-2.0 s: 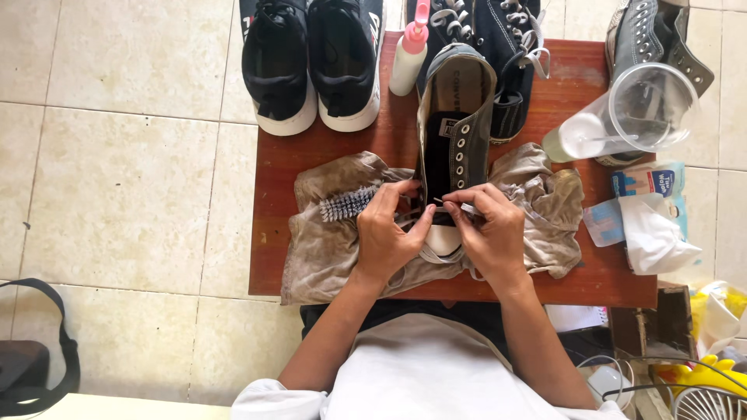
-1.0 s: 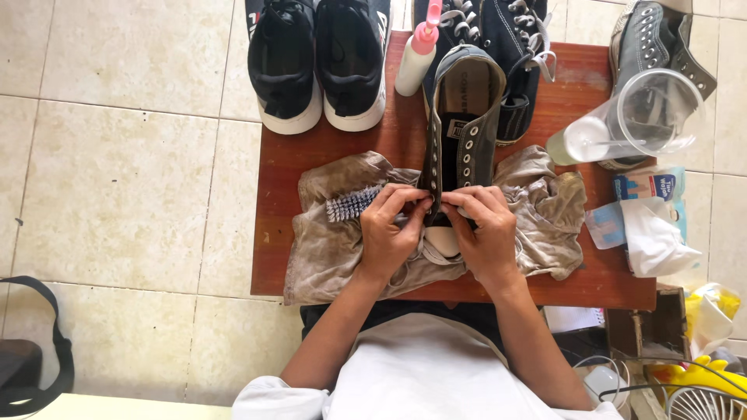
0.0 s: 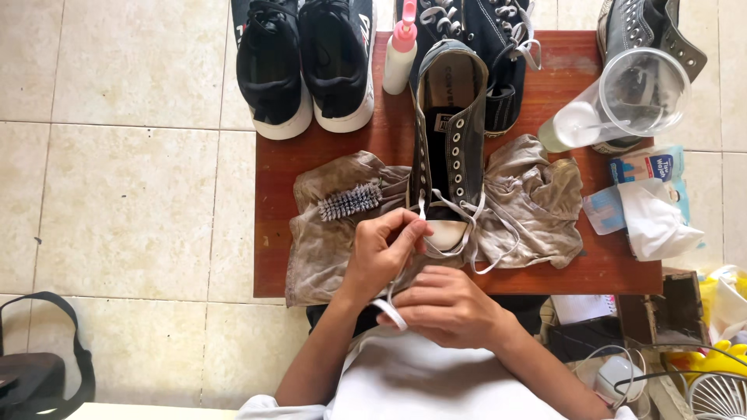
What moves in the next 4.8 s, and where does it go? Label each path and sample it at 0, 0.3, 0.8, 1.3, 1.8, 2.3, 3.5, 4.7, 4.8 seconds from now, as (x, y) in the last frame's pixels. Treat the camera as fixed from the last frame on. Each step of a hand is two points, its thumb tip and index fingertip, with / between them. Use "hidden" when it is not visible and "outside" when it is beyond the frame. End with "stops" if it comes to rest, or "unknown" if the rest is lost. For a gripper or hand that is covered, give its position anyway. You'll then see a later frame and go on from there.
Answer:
white shoelace: (425, 222) (416, 240) (422, 241) (420, 240) (427, 233) (414, 227) stops
left hand: (421, 224)/(428, 235) (401, 311)/(402, 315) (406, 223)/(426, 205) (416, 262)/(431, 258) (418, 250)/(431, 253) (398, 249)/(417, 243) (418, 202)/(417, 194) (413, 219)/(410, 214) (415, 224)/(407, 216)
right hand: (403, 320)/(387, 318) (427, 260)/(437, 245) (425, 295)/(421, 303) (444, 265)/(439, 258) (451, 225)/(464, 223) (429, 266)/(429, 259) (437, 197)/(431, 194) (442, 220)/(441, 215) (438, 232)/(439, 228)

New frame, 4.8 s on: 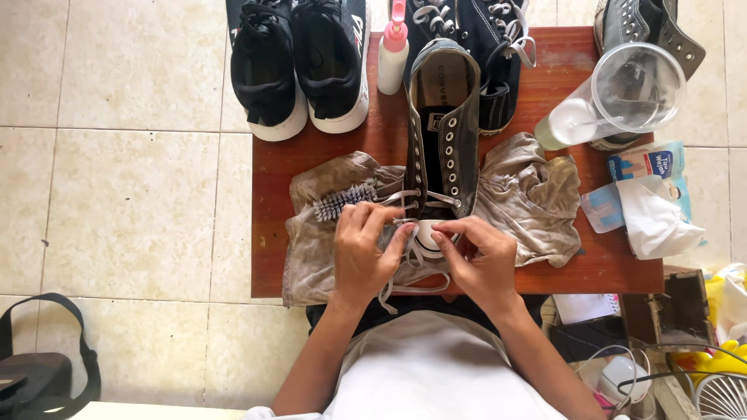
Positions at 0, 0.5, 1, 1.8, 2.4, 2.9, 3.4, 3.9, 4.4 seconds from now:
white shoelace: (412, 229) (412, 229) (417, 226) (406, 206) (427, 213) (431, 223) (436, 199) (436, 219) (428, 218)
left hand: (410, 222)/(401, 214) (421, 240)/(422, 236) (443, 281)/(437, 275) (431, 257)/(439, 255) (422, 241)/(453, 211) (421, 236)/(426, 219) (433, 237)/(443, 211) (409, 226)/(413, 227) (443, 240)/(452, 235)
right hand: (434, 229)/(434, 226) (437, 230)/(429, 223) (483, 250)/(465, 238) (515, 278)/(509, 271) (506, 211)/(485, 205) (536, 229)/(509, 243) (530, 234)/(510, 252) (568, 215)/(533, 241) (464, 230)/(462, 251)

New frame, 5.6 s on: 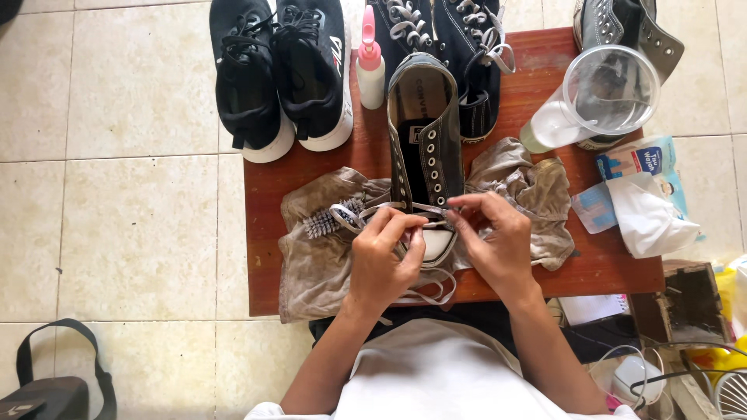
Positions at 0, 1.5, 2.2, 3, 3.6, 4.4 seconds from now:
white shoelace: (423, 212) (446, 210) (451, 222) (447, 226) (454, 217) (444, 210)
grey Converse sneaker: (425, 160) (428, 159) (429, 170) (422, 174) (426, 177) (420, 181)
left hand: (420, 228)/(426, 222) (429, 202)/(444, 201) (440, 216)/(447, 216) (439, 224)/(446, 214) (453, 217)/(449, 197) (446, 213)/(432, 214)
right hand: (448, 214)/(448, 206) (461, 194)/(463, 185) (464, 202)/(462, 197) (455, 217)/(458, 212) (545, 155)/(547, 146) (491, 199)/(476, 214)

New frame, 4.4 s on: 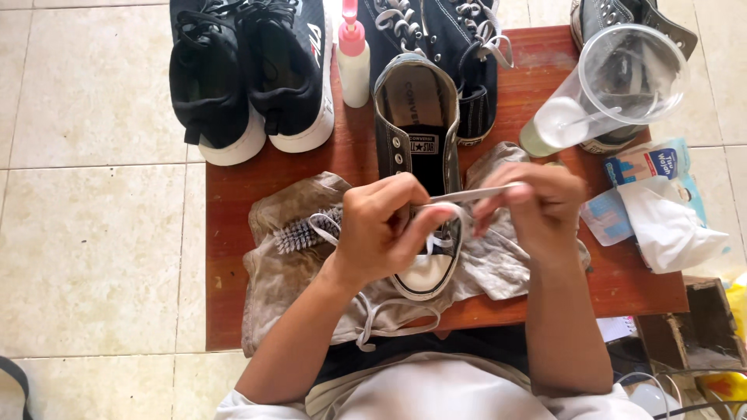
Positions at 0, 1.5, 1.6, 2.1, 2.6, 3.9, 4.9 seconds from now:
white shoelace: (446, 210) (424, 222) (422, 222) (448, 197) (464, 199) (440, 215) (455, 225)
left hand: (450, 213)/(431, 216) (466, 227)/(461, 222) (461, 229)/(456, 221) (466, 228)/(463, 208) (441, 227)/(467, 211) (415, 240)/(390, 223) (439, 228)/(445, 214)
right hand: (507, 195)/(484, 216) (443, 238)/(450, 217) (436, 228)/(454, 235) (506, 201)/(496, 204) (537, 202)/(520, 171) (448, 207)/(452, 204) (521, 185)/(525, 155)

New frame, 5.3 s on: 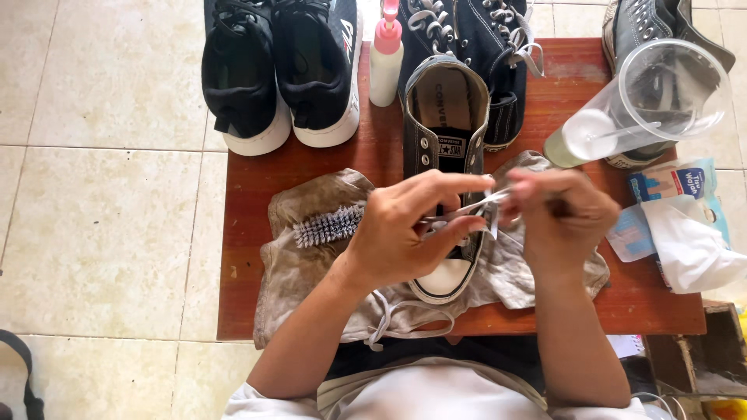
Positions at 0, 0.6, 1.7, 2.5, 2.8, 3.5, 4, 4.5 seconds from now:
white shoelace: (473, 210) (482, 209) (456, 213) (453, 224) (452, 224) (436, 225) stops
left hand: (480, 220)/(486, 191) (471, 215)/(489, 201) (440, 176)/(423, 181) (458, 204)/(414, 185) (446, 189)/(407, 184) (423, 188)/(403, 198) (423, 189)/(406, 199) (427, 190)/(410, 197)
right hand: (522, 182)/(519, 181) (508, 173)/(509, 157) (469, 183)/(470, 180) (452, 202)/(455, 207) (452, 207)/(455, 207) (435, 208)/(435, 206) stops

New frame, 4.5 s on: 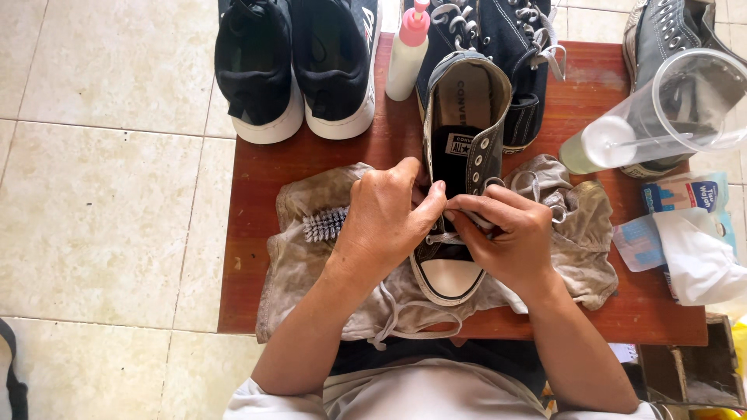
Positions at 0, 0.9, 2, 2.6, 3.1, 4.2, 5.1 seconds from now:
white shoelace: (449, 228) (453, 221) (434, 229) (468, 222) (443, 225) (445, 207) (449, 219)
left hand: (443, 190)/(425, 196) (439, 214)/(445, 186) (456, 229)/(468, 238) (469, 200)/(469, 193) (443, 196)/(443, 241) (458, 198)/(437, 225) (476, 247)/(433, 204)
right hand: (454, 208)/(450, 209) (460, 209)/(461, 193) (455, 213)/(446, 197) (492, 226)/(486, 230) (455, 218)/(451, 206) (473, 193)/(476, 187) (452, 238)/(447, 234)

